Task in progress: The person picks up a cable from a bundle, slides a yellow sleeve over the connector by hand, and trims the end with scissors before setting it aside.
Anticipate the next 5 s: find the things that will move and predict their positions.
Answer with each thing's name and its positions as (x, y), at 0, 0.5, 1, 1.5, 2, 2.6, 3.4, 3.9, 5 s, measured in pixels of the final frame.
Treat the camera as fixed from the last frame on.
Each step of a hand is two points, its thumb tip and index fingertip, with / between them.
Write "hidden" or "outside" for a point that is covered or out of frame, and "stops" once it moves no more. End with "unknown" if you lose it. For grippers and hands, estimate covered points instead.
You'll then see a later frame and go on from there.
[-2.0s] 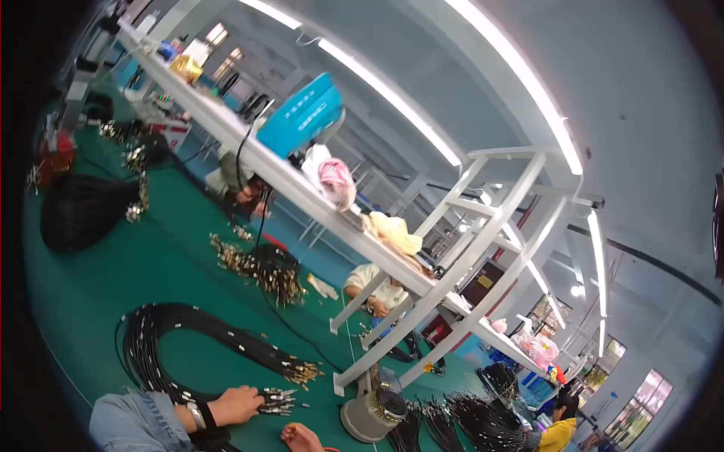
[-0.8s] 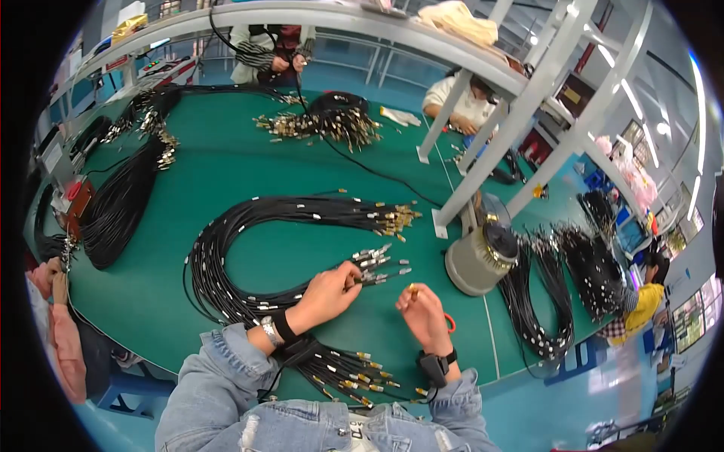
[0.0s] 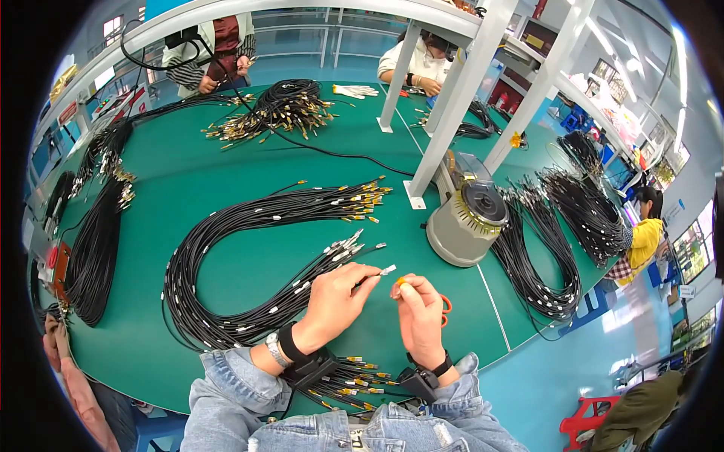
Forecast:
black cable with metal connector: (373, 276) (381, 289) (381, 290) (387, 288) (381, 283) (378, 287) (379, 295) (380, 298) (360, 330)
small yellow tape piece: (400, 282) (390, 290) (386, 291) (390, 289) (388, 288) (385, 286) (387, 292) (384, 296) (391, 335)
left hand: (377, 283)/(376, 272) (374, 296)/(377, 288) (375, 296)/(374, 293) (372, 299)/(387, 286) (369, 292)/(381, 274) (377, 292)/(376, 287) (378, 297)/(376, 299) (382, 297)/(381, 307) (335, 296)/(334, 290)
right hand: (403, 288)/(401, 284) (391, 297)/(390, 295) (388, 297)/(389, 294) (391, 295)/(389, 295) (398, 293)/(390, 289) (391, 297)/(388, 298) (388, 299)/(387, 298) (388, 298)/(390, 298) (520, 221)/(517, 224)

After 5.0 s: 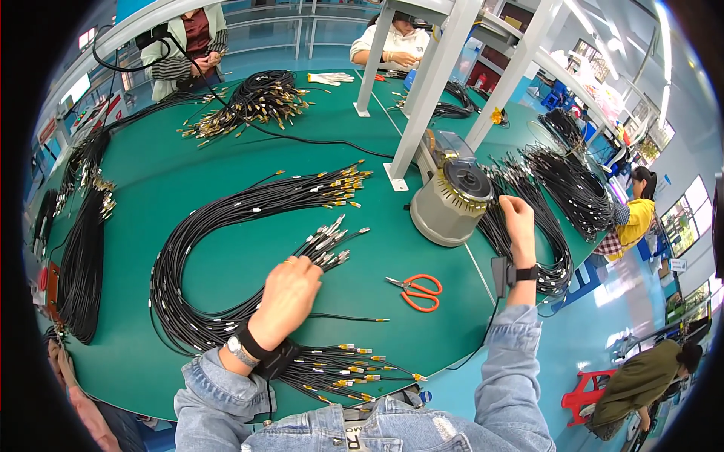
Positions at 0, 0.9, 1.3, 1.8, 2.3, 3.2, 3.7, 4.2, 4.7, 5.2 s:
black cable with metal connector: hidden hidden (349, 272) (351, 285) (352, 287) (352, 289) (363, 285) (360, 283) (351, 287) (350, 284)
small yellow tape piece: hidden (430, 223) (373, 275) (361, 282) (361, 282) (362, 284) (362, 283) (363, 283) (358, 285) (355, 281)
left hand: (318, 287)/(317, 280) (316, 277)/(315, 269) (348, 274)/(344, 268) (352, 286)/(350, 280) (354, 287)/(351, 282) (354, 288)/(352, 282) (345, 293)/(356, 279) (344, 292)/(359, 276) (353, 289)/(355, 280) (351, 285)/(353, 279)
right hand: (503, 197)/(500, 200) (435, 227)/(430, 230) (374, 280)/(373, 281) (363, 287)/(364, 287) (363, 287)/(365, 287) (364, 287)/(366, 288) (366, 287)/(365, 288) (365, 288)/(365, 288) (362, 289)/(363, 289) (362, 290)/(363, 282)

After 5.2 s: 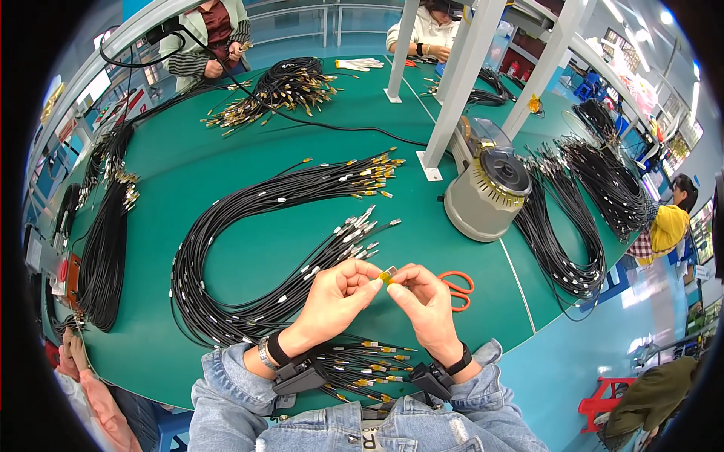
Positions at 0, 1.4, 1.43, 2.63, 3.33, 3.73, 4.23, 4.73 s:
black cable with metal connector: (379, 279) (385, 286) (385, 286) (366, 333) hidden hidden hidden hidden
black cable with metal connector: hidden hidden hidden hidden (351, 268) (364, 283) (364, 289) (364, 291)
small yellow tape piece: (385, 277) (391, 283) (391, 283) (398, 337) hidden hidden hidden hidden
small yellow tape piece: hidden hidden hidden hidden (425, 262) (375, 292) (372, 290) (369, 288)
left hand: (379, 284)/(381, 277) (380, 282)/(381, 296) (380, 283)/(382, 299) (343, 275)/(340, 265) (351, 275)/(345, 269) (357, 289)/(352, 287) (357, 295)/(354, 295) (356, 296)/(354, 295)
right hand: (390, 290)/(393, 281) (394, 289)/(393, 285) (393, 289)/(393, 285) (534, 195)/(529, 200) (434, 264)/(431, 270) (378, 300)/(378, 298) unknown

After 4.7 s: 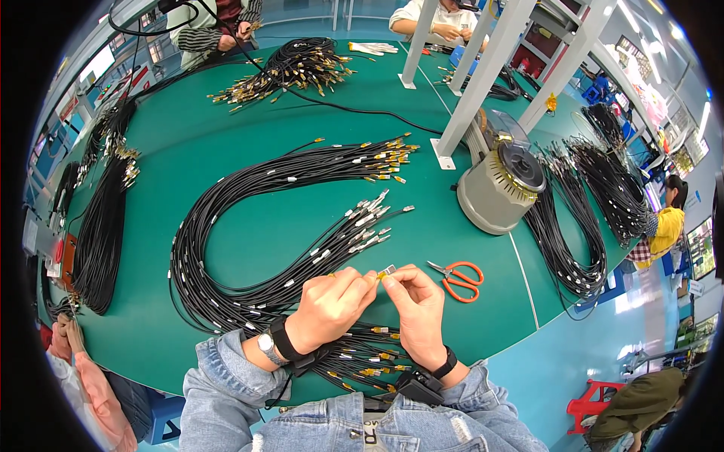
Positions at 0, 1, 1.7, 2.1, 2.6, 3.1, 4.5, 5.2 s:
black cable with metal connector: (378, 277) (381, 274) (374, 280) (361, 281) (375, 281) (377, 279) (372, 291) (378, 310)
small yellow tape piece: (382, 275) (381, 277) (379, 279) (379, 275) (380, 279) (383, 277) (378, 290) (386, 308)
left hand: (368, 282)/(368, 281) (368, 285)/(378, 269) (377, 286)/(378, 279) (375, 283)/(373, 274) (373, 286)/(371, 282) (372, 283)/(372, 289) (370, 292)/(371, 283) (372, 316)/(375, 305)
right hand: (385, 283)/(387, 280) (383, 285)/(385, 281) (383, 286)/(382, 282) (384, 285)/(383, 281) (384, 286)/(383, 283) (385, 281)/(383, 280) (392, 286)/(385, 289) (545, 198)/(539, 202)

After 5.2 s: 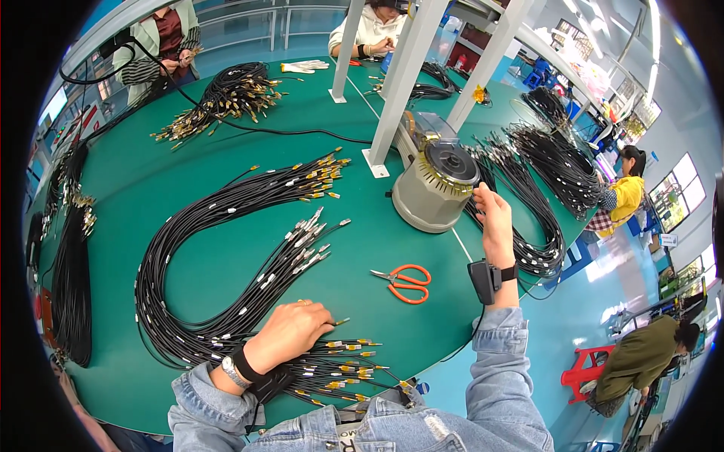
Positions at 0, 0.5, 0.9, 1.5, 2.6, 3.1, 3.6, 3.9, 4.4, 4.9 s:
black cable with metal connector: (331, 324) (311, 308) (311, 308) hidden hidden hidden hidden hidden hidden hidden
black cable with metal connector: hidden hidden hidden hidden (334, 285) (335, 287) (326, 298) (324, 300) (346, 286) (325, 300)
small yellow tape piece: (339, 322) (332, 296) (332, 296) hidden hidden hidden hidden hidden hidden hidden
small yellow tape piece: hidden hidden (387, 246) (360, 274) (343, 284) stops
left hand: (326, 331)/(327, 320) (288, 288)/(285, 278) (290, 286)/(287, 280) (324, 282)/(318, 271) (332, 290)/(333, 285) (334, 293)/(334, 288) (337, 297)/(335, 292) (336, 299)/(334, 294) (332, 299)/(342, 285) (336, 302)/(336, 284)
right hand: (481, 189)/(476, 193) (489, 180)/(484, 185) (402, 248)/(395, 248) (365, 279)/(366, 279) (344, 292)/(349, 290) stops

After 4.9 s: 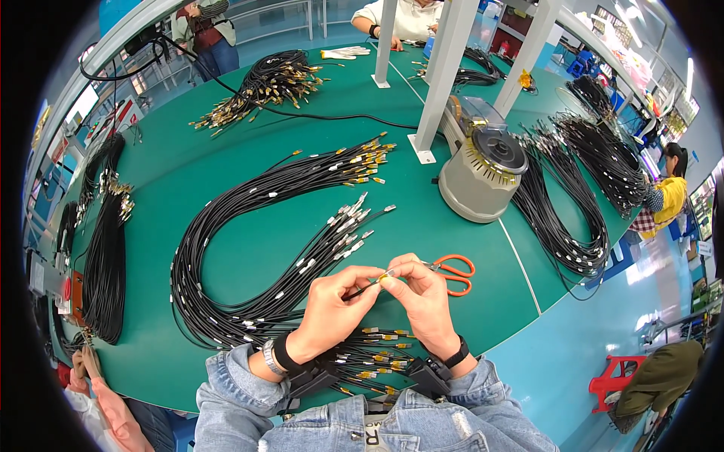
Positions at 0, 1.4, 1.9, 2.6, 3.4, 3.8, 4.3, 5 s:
black cable with metal connector: (364, 288) (373, 276) (375, 280) (358, 282) (371, 275) (375, 280) (375, 287) (378, 285)
left hand: (376, 291)/(377, 272) (370, 279)/(367, 283) (369, 279)/(366, 289) (370, 273)/(369, 276) (369, 280)/(375, 289) (374, 285)/(374, 293) (373, 290)/(373, 315) (380, 290)/(373, 299)
right hand: (384, 283)/(388, 280) (385, 282)/(382, 281) (383, 285)/(381, 284) (401, 276)/(394, 261) (383, 285)/(380, 266) (384, 283)/(381, 273) (383, 290)/(377, 283) (387, 282)/(380, 277)

